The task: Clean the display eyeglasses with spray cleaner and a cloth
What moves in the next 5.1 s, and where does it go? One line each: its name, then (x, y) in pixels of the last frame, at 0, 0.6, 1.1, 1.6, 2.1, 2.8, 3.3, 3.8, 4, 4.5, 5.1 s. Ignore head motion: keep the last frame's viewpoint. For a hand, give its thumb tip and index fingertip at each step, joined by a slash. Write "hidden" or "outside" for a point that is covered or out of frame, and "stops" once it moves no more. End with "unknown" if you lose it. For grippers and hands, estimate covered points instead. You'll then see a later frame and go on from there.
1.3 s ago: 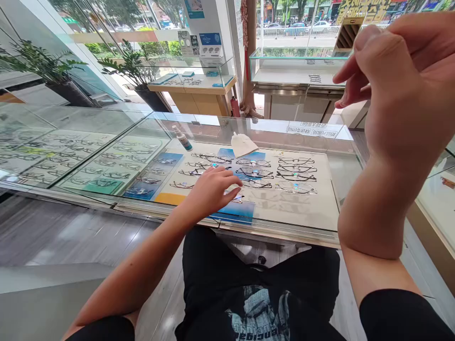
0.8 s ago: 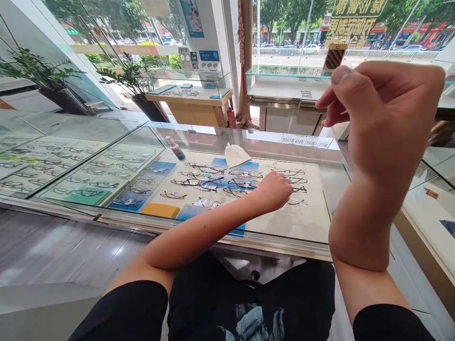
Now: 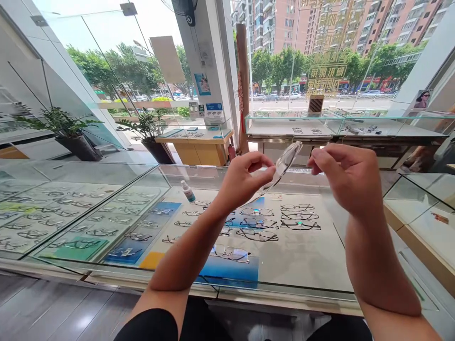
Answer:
clear-framed eyeglasses: (284, 163) (264, 146) (265, 146) (265, 148) (265, 150) (263, 146) (252, 150) (264, 151) (263, 154) (267, 153) (274, 159)
left hand: (273, 168)/(272, 173) (272, 160)/(267, 163) (268, 159)/(264, 161) (264, 159)/(263, 160) (268, 161)/(265, 161) (265, 157)/(262, 159) (257, 150)/(253, 151) (270, 162)/(266, 162) (270, 162)/(268, 163) (245, 148)/(238, 156) (201, 195)/(190, 188)
right hand: (312, 149)/(309, 169) (272, 166)/(275, 171) (276, 164)/(277, 170) (307, 145)/(305, 138) (284, 161)/(277, 148) (281, 162)/(277, 155) (286, 162)/(286, 171) (264, 172)/(263, 161) (262, 172)/(260, 162) (273, 164)/(270, 157) (280, 165)/(276, 156)

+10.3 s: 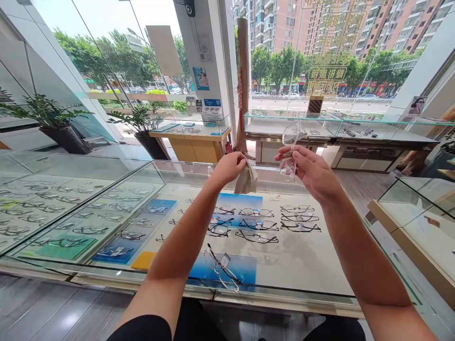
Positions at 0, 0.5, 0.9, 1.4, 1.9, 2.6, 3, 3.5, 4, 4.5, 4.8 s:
clear-framed eyeglasses: (290, 150) (272, 162) (270, 163) (271, 165) stops
beige cleaning cloth: (246, 178) (255, 196) (245, 188) (243, 185) (258, 170) (260, 168) (260, 167) (261, 164) (269, 165) (271, 165) (272, 160)
left hand: (245, 161)/(246, 165) (260, 156)/(259, 164) (259, 154)/(256, 163) (255, 147)/(246, 160) (256, 141)/(247, 156) (267, 151)/(262, 158) (260, 150)/(259, 153) (263, 158)/(259, 155) (265, 163)/(258, 154) (268, 152)/(261, 160) (268, 155)/(264, 163)
right hand: (291, 151)/(279, 154) (281, 162)/(265, 166) (278, 164)/(263, 168) (270, 161)/(262, 168) (264, 165)/(257, 173) stops

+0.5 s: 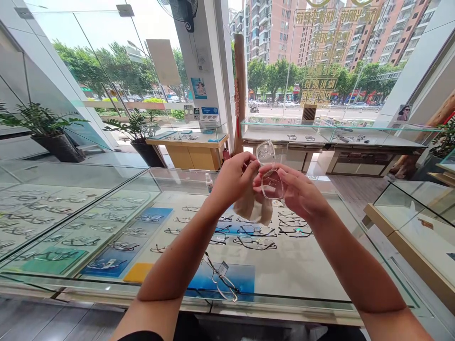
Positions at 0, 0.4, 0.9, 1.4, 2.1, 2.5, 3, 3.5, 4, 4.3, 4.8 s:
beige cleaning cloth: (252, 201) (244, 193) (242, 191) (256, 177) (257, 175) (257, 174) (258, 172) (264, 173) (266, 172) (267, 169) (266, 167)
left hand: (257, 163)/(257, 170) (256, 161)/(254, 170) (252, 154)/(244, 167) (253, 148)/(245, 163) (263, 159)/(259, 165) (258, 157)/(257, 160) (260, 164)/(256, 162) (262, 169)/(256, 161) (265, 159)/(258, 167) (265, 162)/(261, 170) (267, 168)/(265, 164)
right hand: (277, 169)/(262, 173) (274, 171)/(260, 175) (267, 168)/(259, 174) (261, 172)/(255, 180) (263, 171)/(256, 179) (263, 171)/(257, 181) (262, 173)/(256, 182) (262, 173)/(255, 182) (260, 174)/(255, 183) (262, 173)/(256, 181) (267, 172)/(260, 182)

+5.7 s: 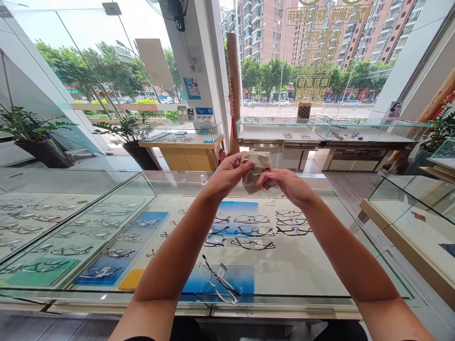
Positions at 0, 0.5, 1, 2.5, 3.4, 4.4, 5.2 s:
clear-framed eyeglasses: (264, 177) (263, 184) (269, 180) (269, 180) (277, 158) (269, 163) (272, 160)
beige cleaning cloth: (256, 170) (250, 177) (258, 172) (259, 172) (262, 184) (261, 187) (266, 175)
left hand: (257, 162)/(258, 164) (261, 159)/(254, 168) (268, 175)/(262, 166) (268, 173)/(264, 166) (260, 159)/(263, 170) (276, 176)/(269, 184) (280, 171)/(275, 174)
right hand: (265, 172)/(260, 185) (260, 178)/(257, 190) (269, 175)/(266, 188) (268, 177)/(265, 190) (279, 157)/(269, 162) (269, 164)/(258, 166) (273, 160)/(259, 161)

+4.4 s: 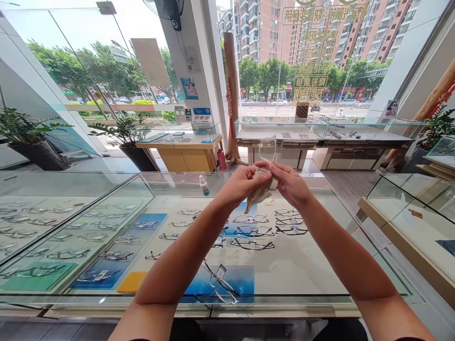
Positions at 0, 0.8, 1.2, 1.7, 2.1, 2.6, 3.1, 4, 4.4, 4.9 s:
clear-framed eyeglasses: (267, 163) (270, 160) (273, 160) (274, 158) (273, 160) (274, 157) (271, 162) (285, 153) (279, 159) (269, 174)
beige cleaning cloth: (259, 188) (264, 176) (265, 186) (268, 182) (265, 182) (268, 186) (263, 188) (238, 176) (246, 187) (246, 187)
left hand: (275, 177)/(268, 184) (278, 172)/(274, 174) (270, 167)/(266, 184) (281, 183)/(277, 181) (274, 171)/(269, 180) (272, 177)/(271, 182) (268, 164)/(263, 179) (236, 174)/(235, 171) (244, 168)/(238, 154) (269, 185)/(263, 156)
right hand: (268, 164)/(257, 167) (272, 161)/(257, 161) (272, 160)/(257, 164) (277, 157)/(264, 161) (272, 161)/(255, 165) (276, 157)/(264, 160) (269, 161)/(254, 161) (289, 149)/(278, 155) (284, 156)/(274, 168) (277, 173)/(277, 195)

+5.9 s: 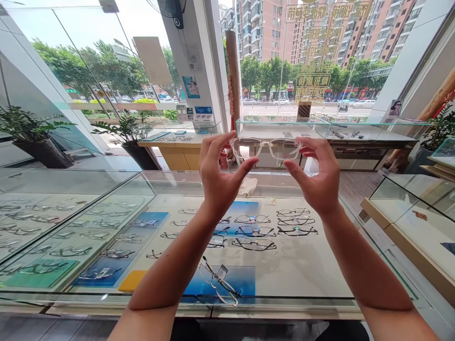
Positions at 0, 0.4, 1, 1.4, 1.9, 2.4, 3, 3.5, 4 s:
left hand: (260, 160)/(237, 136) (258, 156)/(237, 141) (259, 160)/(234, 144) (260, 161)/(233, 143) (256, 155)/(234, 141) (254, 154)/(235, 140) stops

